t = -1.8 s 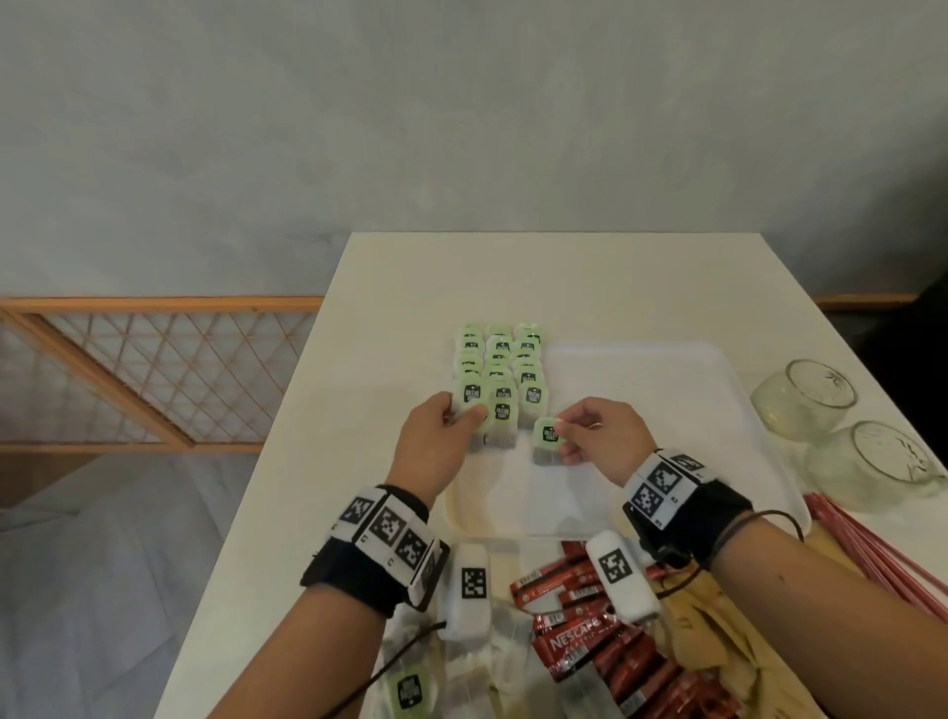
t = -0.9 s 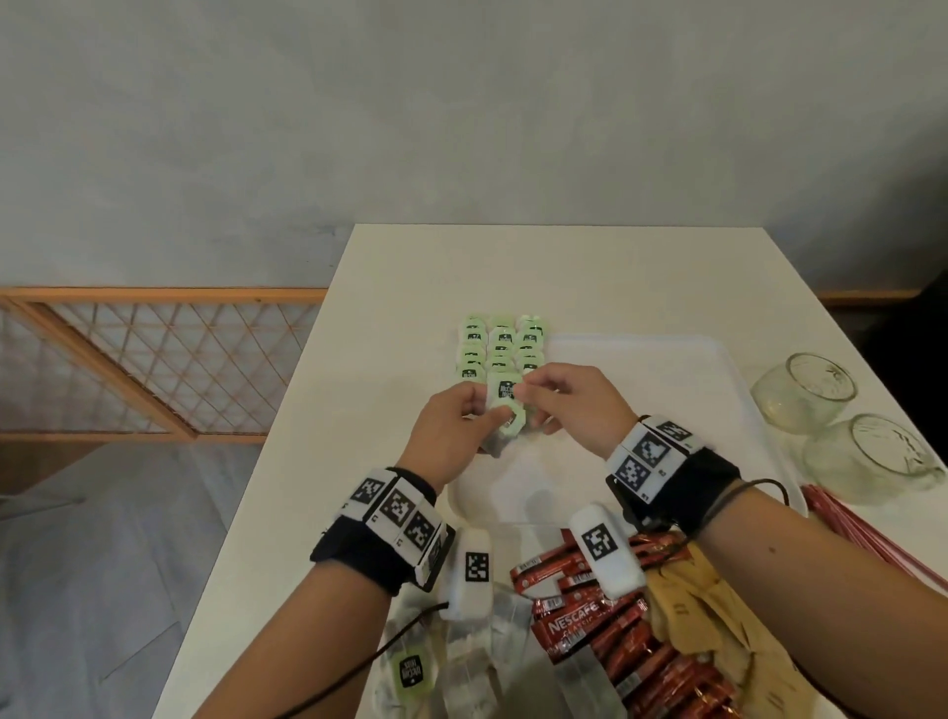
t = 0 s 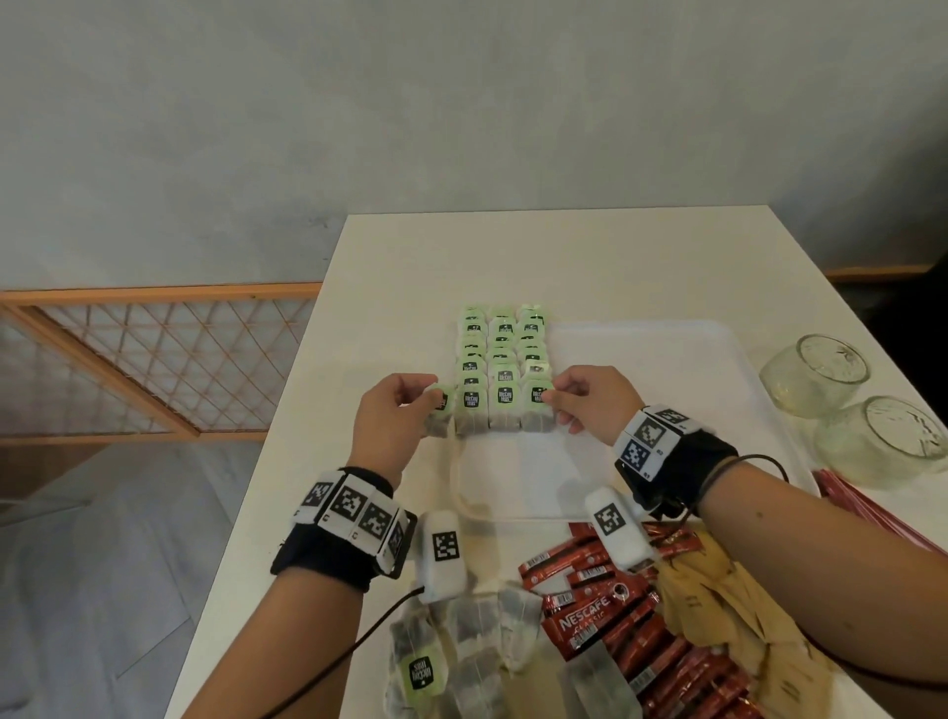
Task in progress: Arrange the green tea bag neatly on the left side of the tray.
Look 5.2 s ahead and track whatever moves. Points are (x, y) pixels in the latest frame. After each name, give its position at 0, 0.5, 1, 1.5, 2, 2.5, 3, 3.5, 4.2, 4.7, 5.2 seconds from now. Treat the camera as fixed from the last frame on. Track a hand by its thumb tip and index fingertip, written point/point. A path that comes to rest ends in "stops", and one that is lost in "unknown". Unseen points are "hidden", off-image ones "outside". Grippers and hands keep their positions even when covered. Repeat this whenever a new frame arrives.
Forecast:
green-tagged tea bag: (440, 409) (472, 433) (474, 422) stops
bunch of tea bags: hidden hidden hidden hidden hidden hidden (593, 603) (612, 615) (606, 606) (602, 611) (665, 584)
left hand: (435, 391)/(436, 381) (466, 426)/(467, 401) (461, 404)/(456, 387) (471, 438)/(472, 427) (483, 494)/(479, 459) (490, 618)/(475, 592) (470, 594)/(460, 507) (494, 546)/(472, 523) (521, 610)/(517, 577) (582, 605)/(579, 589) (612, 686)/(606, 658)
right hand: (543, 396)/(548, 393) (548, 406)/(550, 399) (529, 398)/(535, 378) (536, 400)/(552, 396) (541, 445)/(548, 433) (566, 566)/(569, 551) (589, 616)/(607, 618) (623, 624)/(627, 619) (619, 603)/(615, 577) (614, 612)/(620, 610) (675, 577)/(668, 559)

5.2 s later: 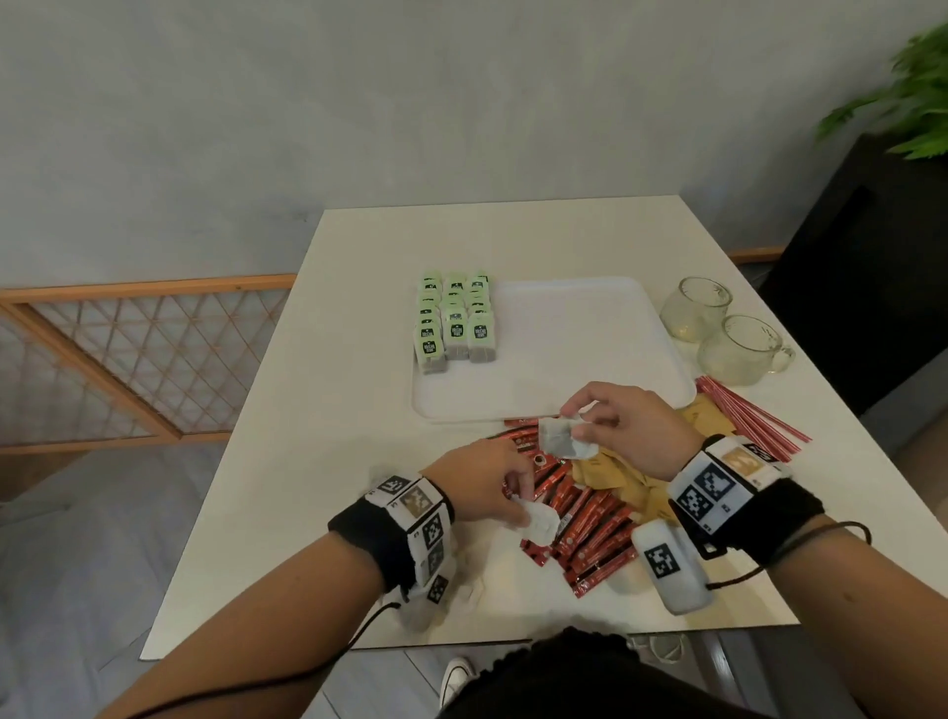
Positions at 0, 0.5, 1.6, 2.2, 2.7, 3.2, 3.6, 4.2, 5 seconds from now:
green-tagged tea bag: hidden hidden hidden (522, 336) (530, 325) (509, 340) (467, 379) (455, 349) (453, 343)
bunch of tea bags: (564, 437) (533, 423) (497, 344) (490, 334) (473, 324) (480, 320) (431, 355) (408, 359) (451, 341)
left hand: (529, 519)/(525, 500) (508, 411)/(528, 406) (512, 350)/(518, 344) (506, 333)/(509, 335) (477, 320)/(482, 319) (500, 321)/(495, 317) (437, 344)/(442, 349) (410, 350)/(415, 353) (461, 331)/(467, 343)
right hand: (572, 431)/(566, 419) (529, 404)/(517, 405) (518, 331)/(517, 325) (530, 313)/(536, 313) (541, 304)/(549, 308) (509, 312)/(505, 302) (475, 365)/(466, 356) (465, 330)/(462, 333) (485, 333)/(496, 341)

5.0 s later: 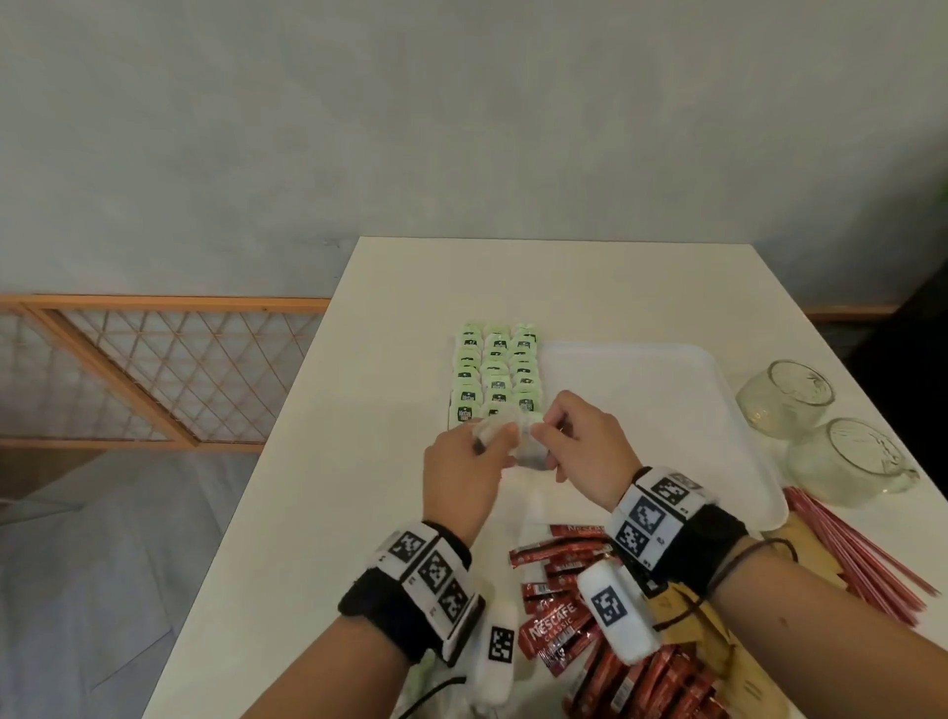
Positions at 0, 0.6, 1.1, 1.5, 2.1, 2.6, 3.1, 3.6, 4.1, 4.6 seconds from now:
green-tagged tea bag: hidden hidden hidden hidden (538, 426) (522, 434) (514, 477) (496, 429) hidden hidden
green-tagged tea bag: hidden hidden hidden hidden (471, 437) (496, 436) (446, 435) (446, 427) (492, 422) (494, 429)
bunch of tea bags: (498, 433) (517, 433) (446, 416) (468, 415) hidden hidden hidden hidden hidden hidden
left hand: (510, 421)/(516, 436) (536, 429)/(534, 459) (455, 407)/(464, 411) (475, 411)/(483, 422) (507, 441)/(500, 435) (521, 432)/(524, 434) (445, 446)/(449, 445) (448, 433)/(446, 435) (488, 436)/(479, 409) (497, 431)/(495, 434)
right hand: (537, 422)/(550, 434) (557, 423)/(553, 431) (546, 416)/(546, 419) (542, 400)/(542, 390) (544, 408)/(554, 412) (532, 411)/(526, 417) (517, 448)/(516, 462) (500, 408)/(500, 416) (498, 408)/(504, 414) (496, 409)/(495, 432)

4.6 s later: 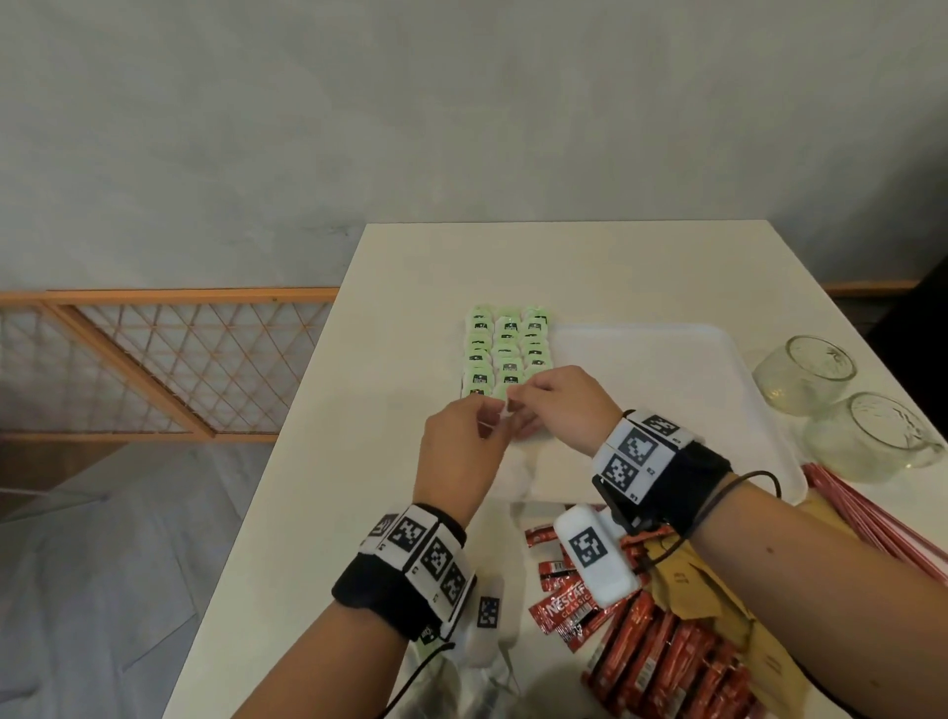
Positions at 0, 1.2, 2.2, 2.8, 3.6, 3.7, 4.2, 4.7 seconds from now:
green-tagged tea bag: (507, 411) (479, 418) (477, 415) (477, 415) (477, 415) (477, 415) hidden hidden
green-tagged tea bag: hidden hidden hidden hidden (559, 470) (556, 465) (548, 434) (544, 415)
left hand: (511, 411)/(508, 414) (470, 418)/(461, 406) (478, 664)/(514, 571) (535, 629)/(529, 598) (514, 476)/(504, 467) (505, 472)/(502, 455) (487, 437)/(475, 408) (510, 435)/(518, 402)
right hand: (508, 390)/(509, 413) (567, 443)/(575, 444) (600, 529)/(602, 535) (564, 609)/(566, 584) (587, 478)/(573, 449) (586, 463)/(570, 448) (554, 423)/(565, 423) (542, 391)/(551, 387)

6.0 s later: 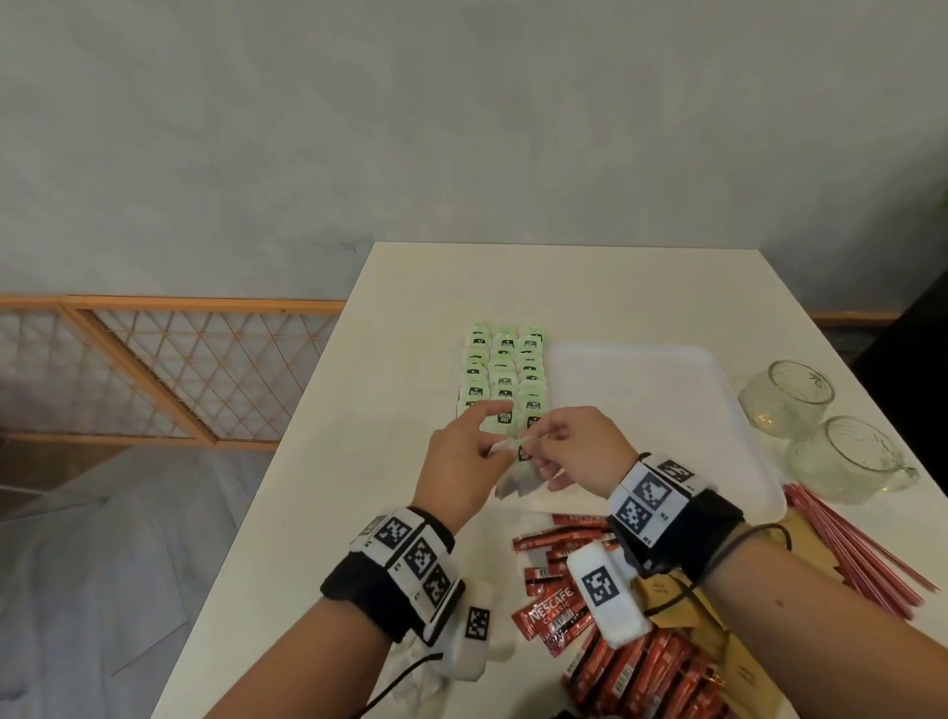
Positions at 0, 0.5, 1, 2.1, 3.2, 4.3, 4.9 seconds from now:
green-tagged tea bag: (520, 464) (502, 441) hidden (503, 435) stops
green-tagged tea bag: hidden (456, 441) (484, 431) (472, 443) (470, 431) stops
bunch of tea bags: hidden hidden hidden (413, 645) (412, 627) (548, 558) (555, 552)
left hand: (507, 448)/(516, 406) (447, 414)/(451, 397) (470, 415)/(476, 390) (473, 440)/(464, 438) (412, 599)/(406, 535) (438, 689)/(461, 602) (533, 519)/(520, 508)
right hand: (529, 445)/(527, 443) (510, 428)/(516, 430) (468, 442)/(482, 427) (535, 435)/(554, 430) (545, 520)/(551, 519) (555, 552)/(555, 549) (561, 531)/(559, 536)

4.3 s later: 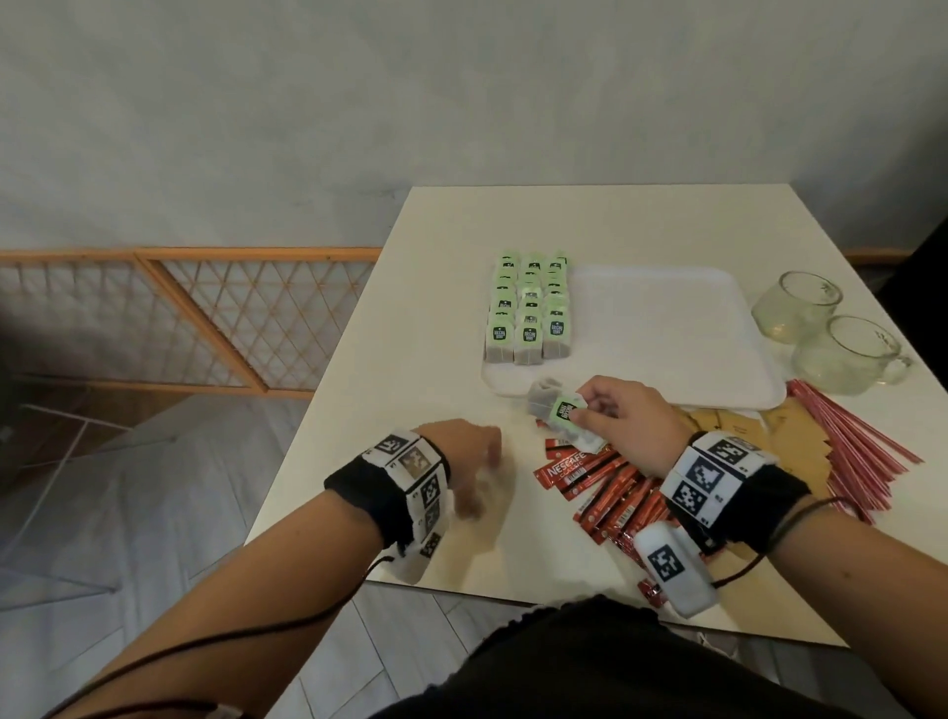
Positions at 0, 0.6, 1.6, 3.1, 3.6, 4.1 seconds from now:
green-tagged tea bag: hidden hidden (577, 335) (573, 351) (566, 362) (555, 349)
bunch of tea bags: (564, 412) (570, 407) (522, 343) (549, 349) (511, 358) (493, 344)
left hand: (472, 518)/(491, 462) (552, 388)/(541, 379) (538, 344)/(533, 341) (579, 358)/(574, 346) (528, 362)/(529, 361) (500, 338)/(500, 339)
right hand: (570, 412)/(571, 412) (576, 393)/(574, 400) (604, 321)/(575, 313) (580, 341)/(585, 369) (573, 350)/(578, 355) (563, 333)/(567, 330)

